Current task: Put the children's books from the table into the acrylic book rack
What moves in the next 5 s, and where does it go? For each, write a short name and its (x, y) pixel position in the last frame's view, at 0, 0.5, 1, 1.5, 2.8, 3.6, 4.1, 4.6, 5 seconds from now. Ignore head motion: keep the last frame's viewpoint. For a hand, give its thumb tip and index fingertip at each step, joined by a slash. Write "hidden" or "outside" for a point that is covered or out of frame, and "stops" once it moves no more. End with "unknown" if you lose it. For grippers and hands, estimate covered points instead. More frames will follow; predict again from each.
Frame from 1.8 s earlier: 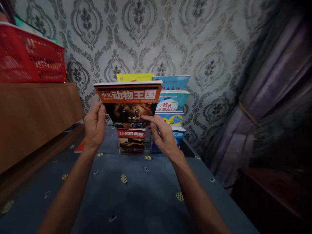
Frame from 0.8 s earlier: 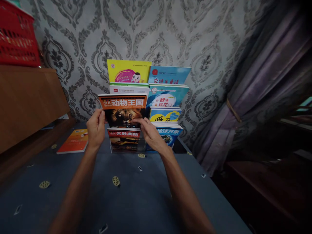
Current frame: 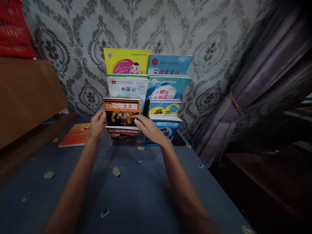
orange animal book with lion cover: (122, 114) (124, 122) hidden hidden hidden hidden hidden hidden hidden
left hand: (108, 111)/(108, 115) (112, 123)/(114, 125) (116, 134)/(118, 128) (116, 128)/(115, 124) (112, 127)/(113, 125) stops
right hand: (134, 120)/(129, 120) (134, 129)/(139, 125) (133, 133)/(132, 126) (133, 129)/(134, 127) (134, 129)/(136, 129) (134, 129)/(136, 128) (135, 129)/(135, 128) (135, 131)/(137, 130) (135, 132)/(137, 130)

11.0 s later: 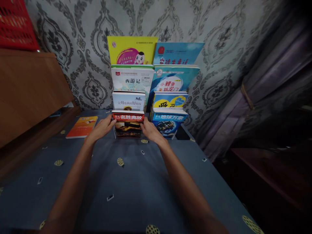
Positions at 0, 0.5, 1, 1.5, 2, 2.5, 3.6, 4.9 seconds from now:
orange and yellow storybook: (82, 127) (83, 126) (84, 126) (83, 127) (84, 126) (87, 140) (89, 154) (122, 176)
right hand: (141, 124)/(139, 123) (146, 119)/(145, 115) (147, 116)/(144, 115) (151, 114)/(148, 115) (154, 114)/(151, 115) (153, 114)/(150, 116) (139, 166)/(134, 163) (166, 157)/(162, 152)

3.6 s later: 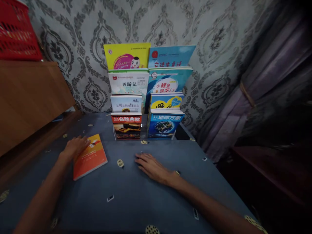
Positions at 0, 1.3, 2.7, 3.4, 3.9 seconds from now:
orange and yellow storybook: (90, 156) (122, 177) (168, 179) (168, 178) (168, 214)
left hand: (89, 141)/(86, 142) (107, 162)/(105, 158) (147, 160)/(148, 155) (155, 174)/(150, 160) (155, 208)/(149, 180)
right hand: (138, 167)/(133, 164) (165, 157)/(161, 152) (172, 171)/(167, 157) (172, 169)/(166, 157) (174, 195)/(167, 175)

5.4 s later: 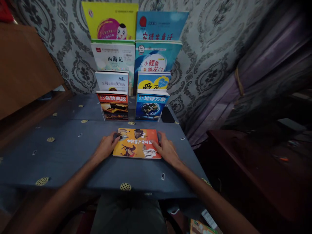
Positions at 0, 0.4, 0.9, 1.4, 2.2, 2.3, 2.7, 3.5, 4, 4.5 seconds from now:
orange and yellow storybook: (138, 144) (138, 143) (136, 144) (127, 154) (127, 153) (126, 153) (127, 154) (127, 145) (127, 142) (127, 142)
left hand: (119, 137)/(118, 135) (133, 143)/(139, 135) (128, 136)/(130, 130) (120, 140)/(117, 144) (125, 134)/(129, 130) (125, 134)/(129, 130) (127, 135)/(130, 130) (140, 170)/(145, 161) (140, 163)/(145, 159) (124, 141)/(125, 134)
right hand: (154, 140)/(157, 133) (136, 142)/(130, 131) (150, 145)/(151, 135) (141, 138)/(135, 133) (138, 142)/(141, 132) (139, 141)/(140, 132) (142, 138)/(139, 132) (146, 134)/(141, 130) (143, 137)/(138, 135) (144, 138)/(139, 135)

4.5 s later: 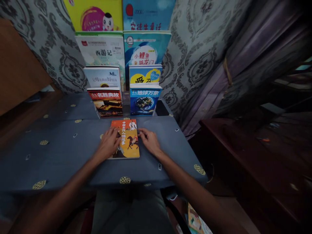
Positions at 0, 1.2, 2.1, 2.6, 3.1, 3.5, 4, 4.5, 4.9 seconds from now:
orange and yellow storybook: (124, 138) (123, 138) (123, 139) (128, 139) (125, 137) (122, 133) (118, 132) (111, 129) (108, 134)
left hand: (121, 137)/(121, 130) (113, 136)/(116, 130) (114, 135)/(116, 128) (117, 127)/(115, 126) unknown
right hand: (140, 133)/(135, 130) (120, 161)/(116, 149) (128, 129)/(129, 122) (132, 126)/(133, 119) (133, 118)/(132, 120) (135, 116)/(133, 117) (123, 126)/(121, 119) (107, 143)/(112, 117) (103, 155)/(108, 122)

